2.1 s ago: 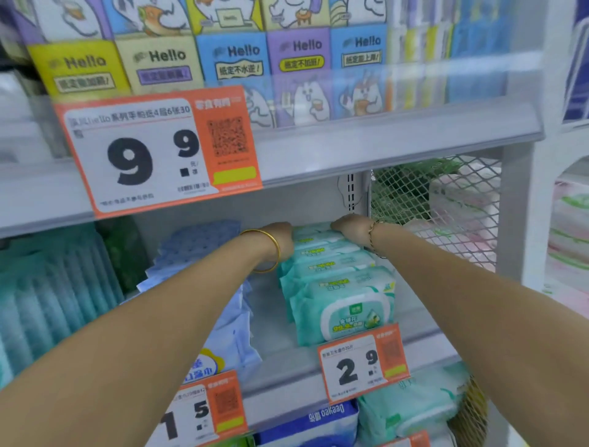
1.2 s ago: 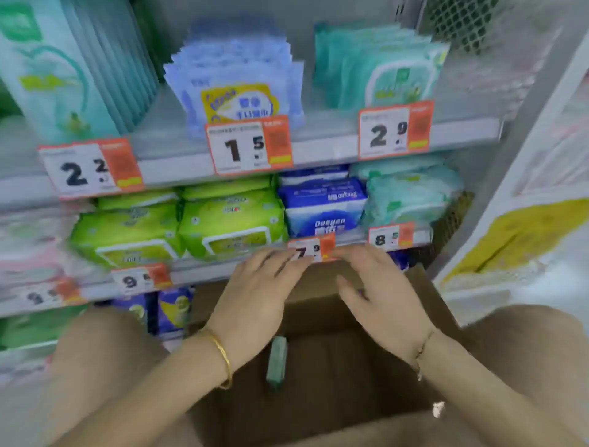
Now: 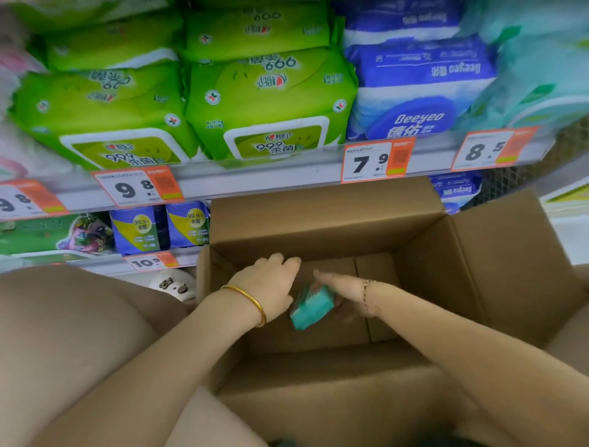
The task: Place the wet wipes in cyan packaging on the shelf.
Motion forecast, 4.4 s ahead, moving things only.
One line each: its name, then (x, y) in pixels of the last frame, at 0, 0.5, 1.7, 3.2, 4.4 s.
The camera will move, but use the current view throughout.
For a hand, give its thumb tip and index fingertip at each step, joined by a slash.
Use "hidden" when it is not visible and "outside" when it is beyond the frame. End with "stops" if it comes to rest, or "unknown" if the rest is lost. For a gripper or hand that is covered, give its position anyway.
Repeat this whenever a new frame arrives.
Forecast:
cyan wet wipes pack: (312, 307) (373, 250) hidden outside outside
left hand: (293, 292)/(304, 251) (371, 262)/(367, 234) unknown
right hand: (310, 272)/(310, 290) (407, 215)/(391, 205) unknown

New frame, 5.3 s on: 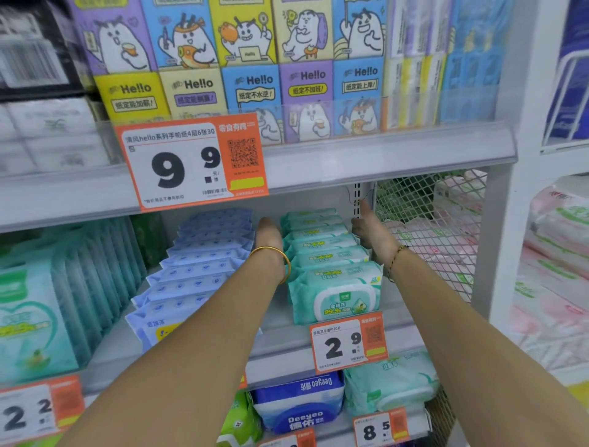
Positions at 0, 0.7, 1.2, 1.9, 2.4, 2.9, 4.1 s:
left hand: (272, 219)/(285, 224) (284, 248)/(306, 253) (260, 228)/(283, 233) (159, 281)/(149, 289) (164, 246)/(161, 257) (160, 257)/(150, 266) outside
right hand: (360, 198)/(349, 217) (368, 230)/(348, 250) (348, 227)/(358, 203) (191, 287)/(220, 261) (238, 252)/(235, 259) (237, 253)/(232, 260) (19, 357)/(74, 289)

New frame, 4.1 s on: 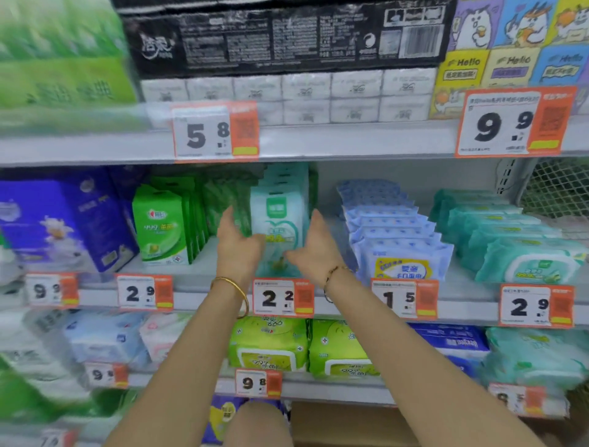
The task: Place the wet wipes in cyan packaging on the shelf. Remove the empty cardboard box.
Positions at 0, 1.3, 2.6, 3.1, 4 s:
open brown cardboard box: (354, 426) (354, 426) hidden hidden outside
bunch of green wipe pouches: (168, 221) (168, 221) (169, 217) (147, 215) hidden
left hand: (257, 235)/(233, 204) (253, 250)/(246, 221) (139, 204)/(151, 210) (137, 230)/(124, 205) outside
right hand: (278, 257)/(299, 219) (291, 244)/(306, 210) (154, 253)/(189, 221) (158, 264)/(177, 227) outside

